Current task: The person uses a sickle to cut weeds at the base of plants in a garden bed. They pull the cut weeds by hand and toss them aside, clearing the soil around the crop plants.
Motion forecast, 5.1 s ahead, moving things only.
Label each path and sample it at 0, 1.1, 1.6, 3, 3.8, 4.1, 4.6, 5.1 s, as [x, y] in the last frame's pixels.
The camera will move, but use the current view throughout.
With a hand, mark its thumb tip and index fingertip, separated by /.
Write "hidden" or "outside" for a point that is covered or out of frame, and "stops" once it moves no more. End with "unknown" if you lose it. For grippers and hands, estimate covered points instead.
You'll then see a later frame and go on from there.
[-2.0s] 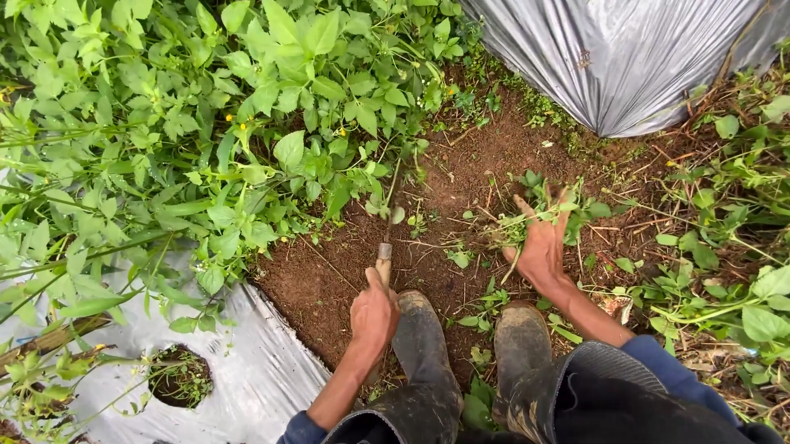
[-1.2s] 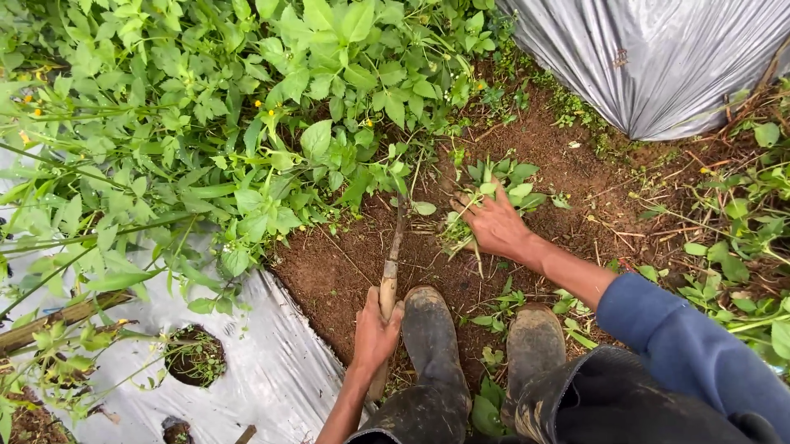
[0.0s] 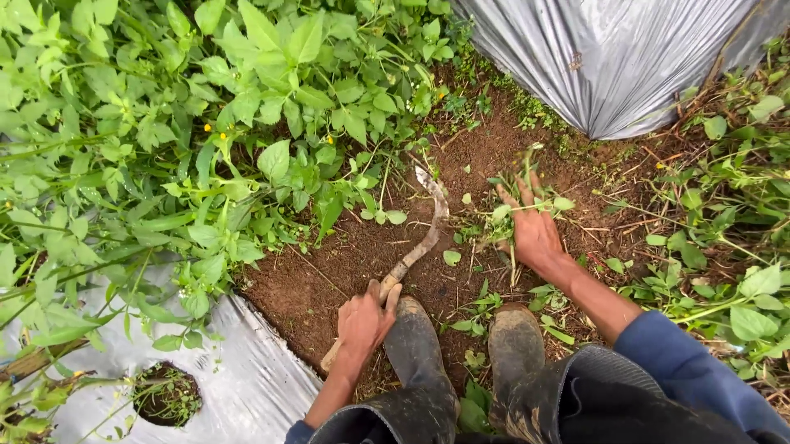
sickle with wooden handle: [399, 270] [438, 183] [435, 181] [445, 211] [438, 237] [392, 263] [385, 286] [397, 184]
small bunch of leafy weeds: [516, 216] [537, 221] [527, 225] [527, 221] [520, 223] [469, 176] [465, 165] [524, 217]
left hand: [404, 291]/[387, 301] [435, 211]/[425, 206] [428, 208]/[420, 205] [428, 240]/[420, 232] [427, 259]/[421, 281] [391, 285]/[391, 311] [384, 311]/[389, 324] [390, 214]/[390, 220]
right hand: [503, 240]/[500, 184] [537, 233]/[539, 184] [515, 252]/[504, 199] [515, 255]/[505, 198] [510, 259]/[498, 206] [456, 204]/[446, 145] [446, 198]/[446, 172] [499, 246]/[494, 201]

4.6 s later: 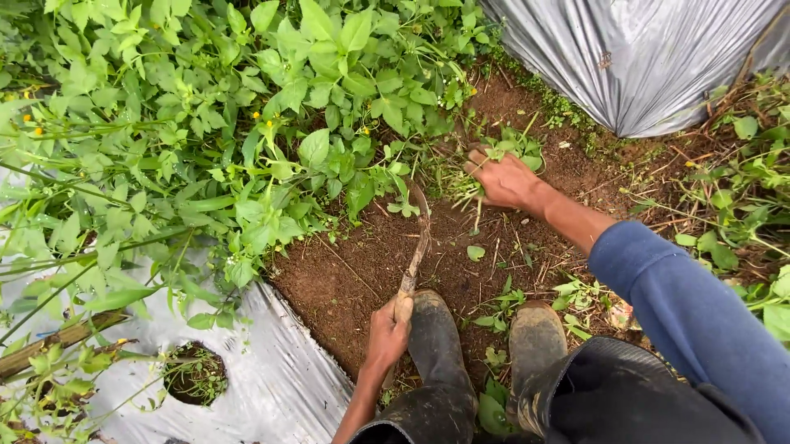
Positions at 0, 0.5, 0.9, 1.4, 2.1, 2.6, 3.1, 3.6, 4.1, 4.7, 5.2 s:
sickle with wooden handle: [409, 281] [427, 179] [457, 239] [424, 232] [432, 202] [453, 209] [447, 228] [454, 226] [442, 235] [426, 234] [429, 240]
small bunch of leafy weeds: [491, 166] [549, 218] [540, 222] [499, 178] [526, 216] [544, 222] [646, 200] [581, 217] [555, 241] [715, 313] [685, 286]
left hand: [407, 306]/[410, 320] [418, 208]/[418, 215] [448, 278]/[444, 270] [431, 268]/[420, 265] [433, 248]/[421, 221] [456, 256]/[444, 223] [450, 268]/[437, 247] [459, 270]/[442, 241] [450, 277]/[430, 247] [429, 270]/[410, 240] [433, 282]/[416, 254]
right hand: [471, 198]/[472, 173] [523, 246]/[519, 201] [516, 252]/[510, 213] [482, 211]/[472, 160] [512, 241]/[506, 205] [539, 245]/[536, 212] [610, 214]/[649, 198] [566, 246]/[575, 203] [528, 254]/[511, 234] [673, 340]/[684, 268] [566, 195]/[572, 177]

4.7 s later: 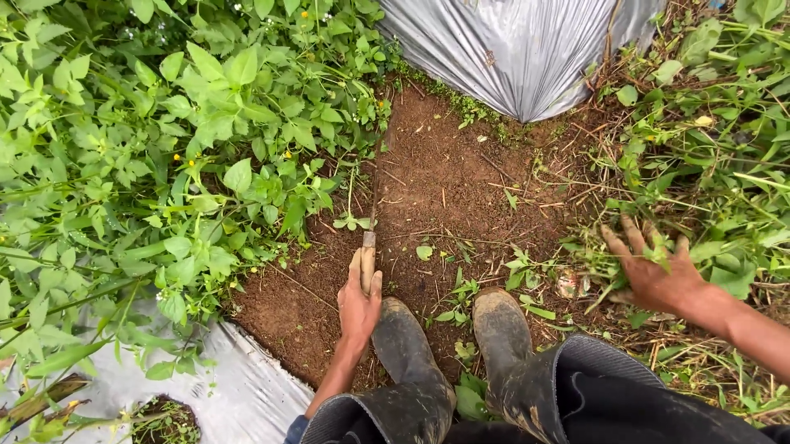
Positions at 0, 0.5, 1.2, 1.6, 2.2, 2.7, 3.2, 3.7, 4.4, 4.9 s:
sickle with wooden handle: [369, 241] [374, 246] [379, 231] [376, 234] [371, 232] [372, 232] [376, 232] [349, 196] [526, 170] [517, 178]
small bunch of leafy weeds: [636, 261] [603, 240] stops
left hand: [377, 274]/[356, 250] [384, 285]/[364, 262] [383, 269]/[372, 250] [378, 271]/[368, 248] [383, 268]/[374, 255] [385, 266]/[374, 255] [379, 269]/[368, 253] [348, 237]/[341, 223] [526, 170]/[549, 179] [520, 182]/[531, 183]
right hand: [609, 295]/[603, 227] [492, 182]/[494, 164] [492, 281]/[482, 279] [654, 296]/[656, 282] [491, 117]/[483, 106] [473, 104]/[477, 97] [434, 96]/[437, 76] [525, 116]/[562, 89] [555, 12]/outside [560, 15]/outside

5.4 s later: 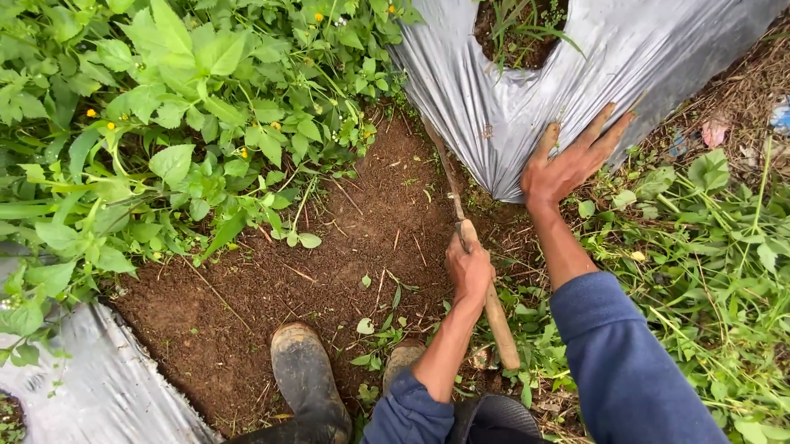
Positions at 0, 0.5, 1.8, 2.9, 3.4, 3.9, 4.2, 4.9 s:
sickle with wooden handle: [464, 226] [446, 205] [422, 170] [355, 198] [363, 301] [126, 375] [190, 386] [141, 427]
left hand: [465, 238]/[474, 238] [444, 203]/[462, 222] [425, 181]/[437, 184] [359, 192]/[350, 201] [344, 332]/[349, 313] [129, 424]/[125, 398] [206, 406]/[196, 399] [154, 436]/[154, 436]
right hand: [557, 121]/[614, 106] [556, 120]/[611, 105] [555, 119]/[612, 102] [553, 114]/[609, 108] [557, 116]/[608, 110] [503, 161]/[521, 143] [317, 263]/[309, 227] outside

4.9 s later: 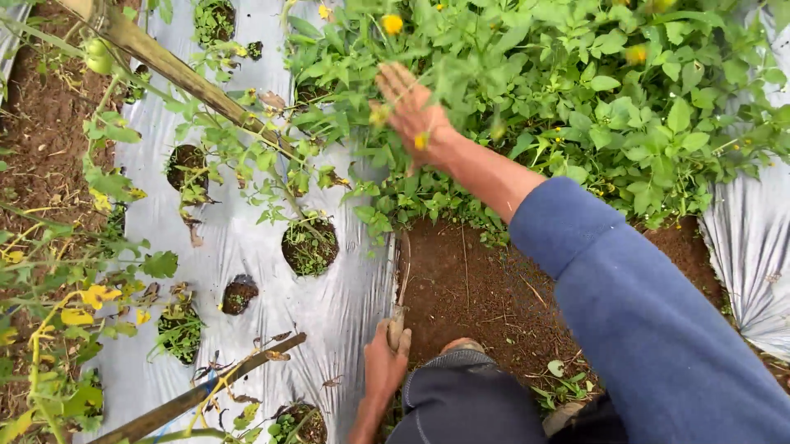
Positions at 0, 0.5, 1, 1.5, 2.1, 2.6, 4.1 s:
sickle with wooden handle: [399, 316] [419, 214] [409, 274] [370, 312] [474, 246] [426, 324] [392, 205]
bunch of long-stemmed weeds: [426, 111] [572, 190] [550, 209] [567, 204] [598, 225] [561, 237] [555, 237]
left hand: [407, 328]/[398, 328] [423, 228]/[417, 231] [415, 294]/[406, 300] [385, 340]/[370, 351] [476, 272]/[464, 267] [428, 349]/[409, 334] [407, 221]/[400, 216]
right hand: [403, 177]/[373, 104] [526, 196]/[533, 196] [497, 218]/[502, 220] [509, 226]/[522, 163] [551, 231]/[558, 239] [553, 234]/[559, 234] [525, 247]/[528, 247]

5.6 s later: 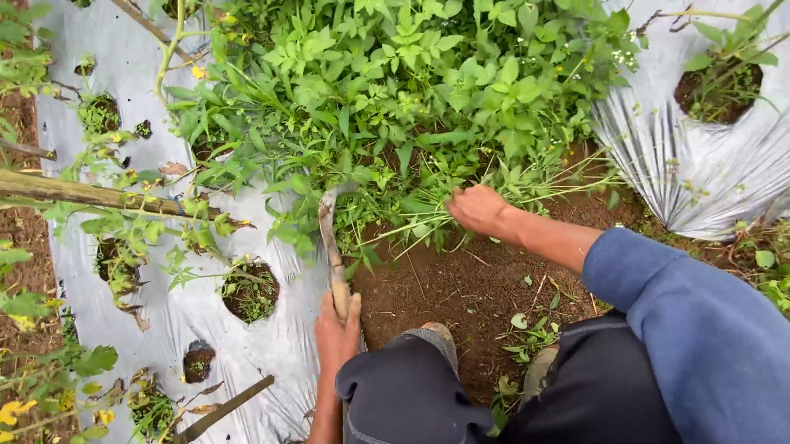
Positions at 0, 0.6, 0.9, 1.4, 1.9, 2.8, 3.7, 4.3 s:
sickle with wooden handle: [338, 276] [370, 313] [407, 260] [397, 273] [376, 350] [421, 126] [442, 162] [433, 142]
bunch of long-stemmed weeds: [488, 201] [515, 217] [518, 222] [522, 224] [537, 218] [497, 160] [494, 171] [521, 164]
left hand: [356, 297]/[348, 302] [389, 321]/[374, 322] [415, 292]/[404, 286] [407, 306]/[402, 304] [380, 389]/[359, 365] [421, 159]/[412, 153] [430, 180]/[436, 170] [428, 172]/[424, 159]
right hand: [445, 197]/[473, 224] [487, 232]/[497, 234] [489, 240]/[501, 240] [489, 258]/[507, 256] [513, 228]/[520, 236] [482, 151]/[473, 143] [487, 166]/[490, 155] [519, 160]/[517, 157]

